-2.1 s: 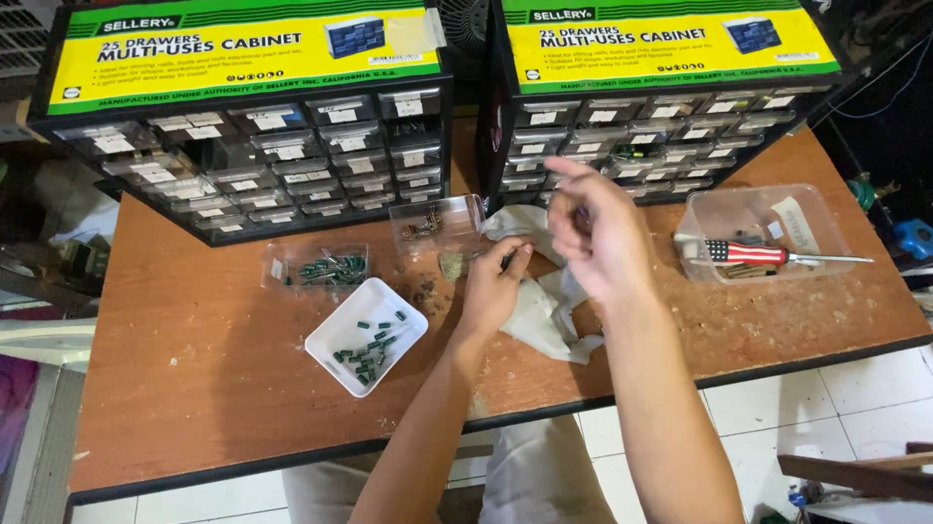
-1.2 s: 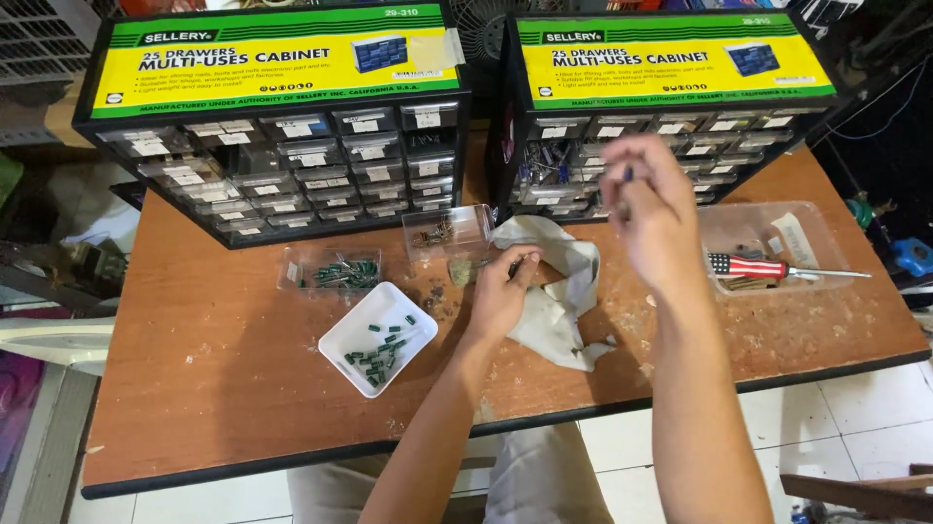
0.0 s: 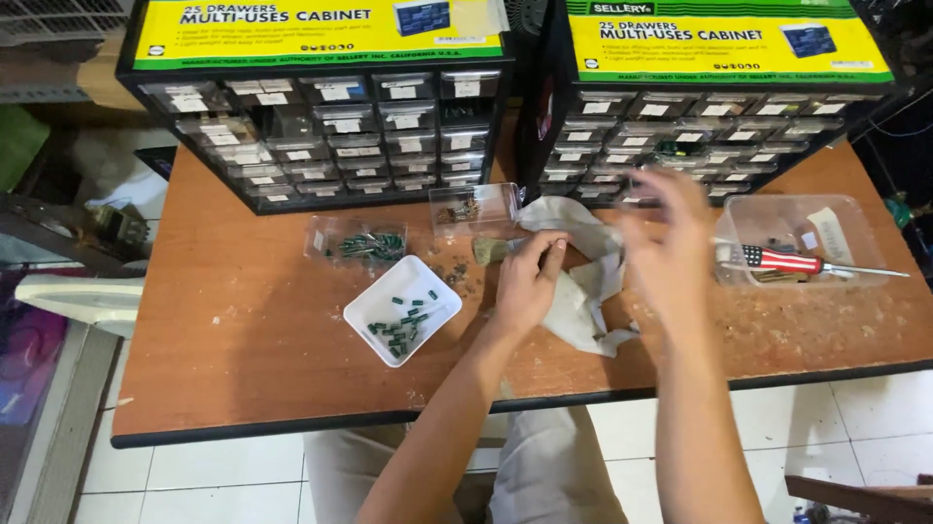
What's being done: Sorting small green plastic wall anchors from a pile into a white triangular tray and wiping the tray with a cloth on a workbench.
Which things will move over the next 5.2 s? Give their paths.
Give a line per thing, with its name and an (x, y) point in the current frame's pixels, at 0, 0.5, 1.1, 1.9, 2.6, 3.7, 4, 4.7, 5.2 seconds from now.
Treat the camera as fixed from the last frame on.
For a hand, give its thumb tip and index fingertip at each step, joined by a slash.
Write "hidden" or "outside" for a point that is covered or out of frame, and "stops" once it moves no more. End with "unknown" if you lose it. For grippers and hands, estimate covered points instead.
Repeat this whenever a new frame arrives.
grey cloth rag: (583, 291) (583, 291) (559, 284) (446, 198) (439, 213) (429, 194) (431, 195) (402, 217) (414, 224)
small green capacitor: (544, 256) (470, 232) (367, 198) (374, 198) (379, 197) (405, 215) stops
left hand: (561, 241)/(569, 239) (424, 242)/(473, 212) (381, 200)/(403, 192) (380, 208)/(371, 219) (363, 206)/(379, 204) (398, 218)/(398, 222) (402, 223)/(401, 226) (399, 223)/(401, 225) (399, 218)/(401, 215)
right hand: (629, 214)/(629, 173) (732, 269)/(715, 249) (582, 269)/(596, 237) (477, 174)/(481, 172) (454, 203)/(462, 207) (451, 189)/(450, 171) (448, 190)/(457, 189) (421, 213)/(402, 207) (423, 213)/(417, 204)

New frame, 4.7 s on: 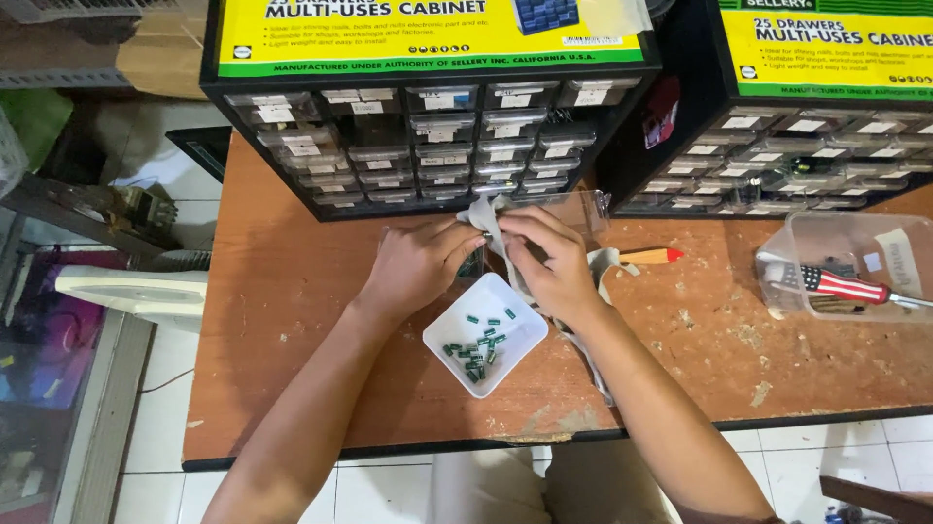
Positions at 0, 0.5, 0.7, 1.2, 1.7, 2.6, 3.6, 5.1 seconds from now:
grey cloth rag: (503, 245) (506, 248) (506, 249) (511, 252) (511, 254) (522, 257) (592, 183) (512, 265)
small green capacitor: (485, 234) (489, 227) (489, 227) (491, 225) (493, 232) (493, 222) (582, 87) (481, 228)
left hand: (479, 238)/(479, 239) (479, 233)/(480, 228) (478, 231)/(478, 228) (479, 235)/(479, 228) (487, 237)/(485, 234) (480, 229)/(481, 222) (573, 99)/(573, 105) (467, 233)/(474, 228)
right hand: (507, 230)/(489, 225) (505, 228)/(500, 218) (496, 237)/(502, 217) (502, 228)/(509, 208) (496, 231)/(501, 213) (502, 225)/(506, 206) (588, 96)/(587, 60) (488, 233)/(486, 226)

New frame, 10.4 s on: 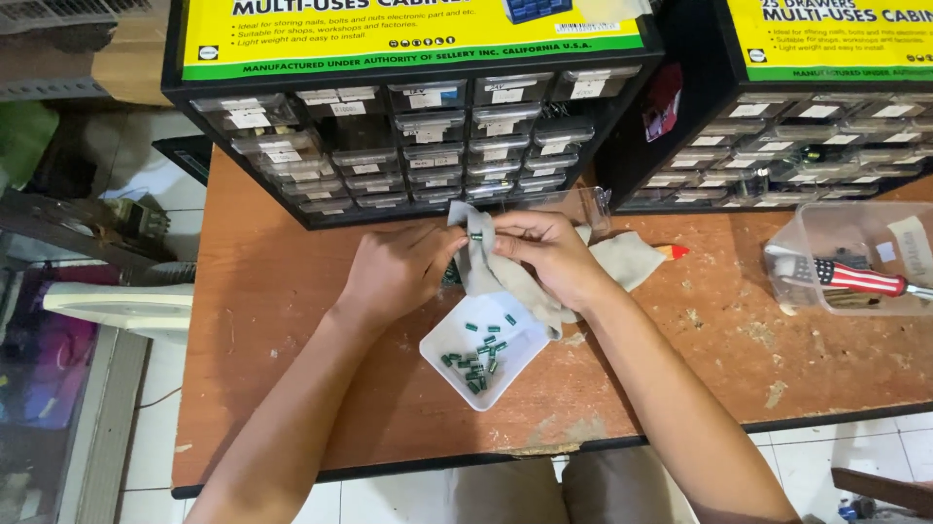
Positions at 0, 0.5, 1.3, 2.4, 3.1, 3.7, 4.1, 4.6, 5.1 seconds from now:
left hand: (457, 237)/(465, 235) (459, 241)/(468, 240) (467, 239)/(461, 248) (449, 236)/(447, 256) (452, 240)/(459, 242) (455, 239)/(456, 246) (462, 239)/(455, 247) (466, 236)/(467, 236) (462, 238)/(461, 238)

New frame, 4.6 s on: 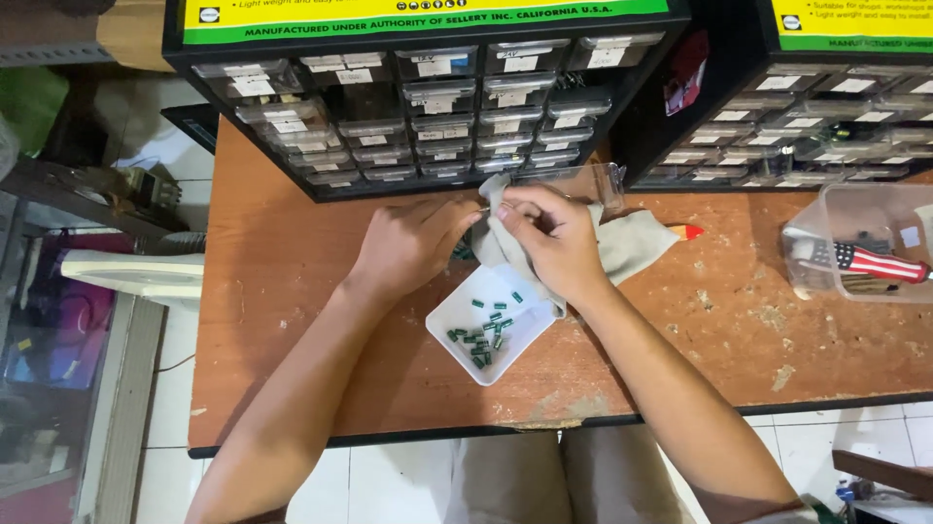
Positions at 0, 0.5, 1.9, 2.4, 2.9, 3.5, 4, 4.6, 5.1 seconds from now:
right hand: (499, 210)/(500, 196) (491, 223)/(493, 201) (492, 219)/(491, 205) (502, 223)/(500, 210) (499, 212)/(496, 203) (499, 215)/(501, 205) (505, 210)/(507, 199) (481, 226)/(481, 224) (481, 223)/(484, 228)

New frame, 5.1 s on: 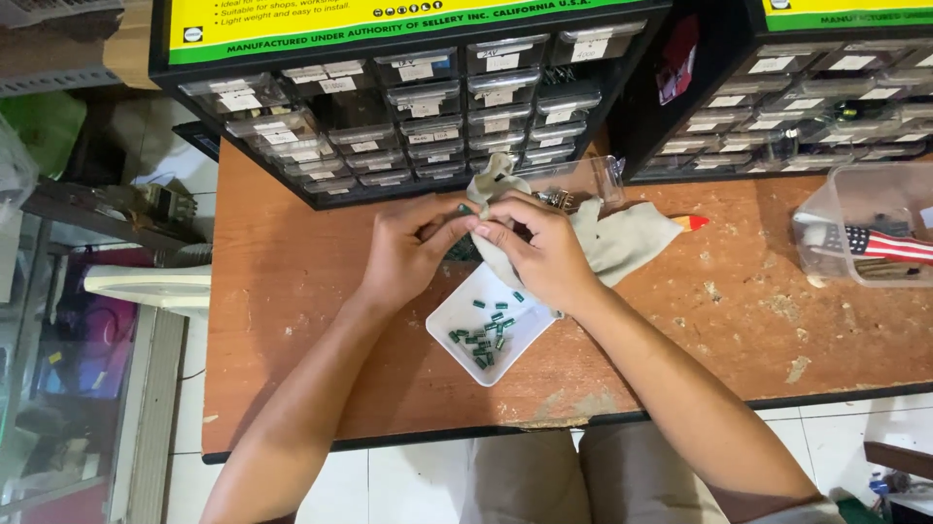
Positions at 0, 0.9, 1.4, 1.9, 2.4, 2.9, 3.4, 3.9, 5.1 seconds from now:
small green capacitor: (465, 210) (480, 235) (486, 217) (474, 221) (477, 216) (476, 217) (484, 222) (485, 229) (478, 227)
left hand: (477, 223)/(475, 207) (476, 249)/(483, 238) (465, 230)/(464, 215) (467, 228)/(463, 214) (469, 226)/(466, 217) (467, 228)/(463, 217) (465, 235)/(466, 219) stops
right hand: (475, 223)/(479, 228) (497, 228)/(482, 214) (495, 227)/(491, 214) (486, 230)/(485, 214) (487, 230)/(484, 213) (482, 233)/(477, 215) (495, 220)/(492, 211) (498, 223)/(491, 216) (483, 236)/(483, 226)

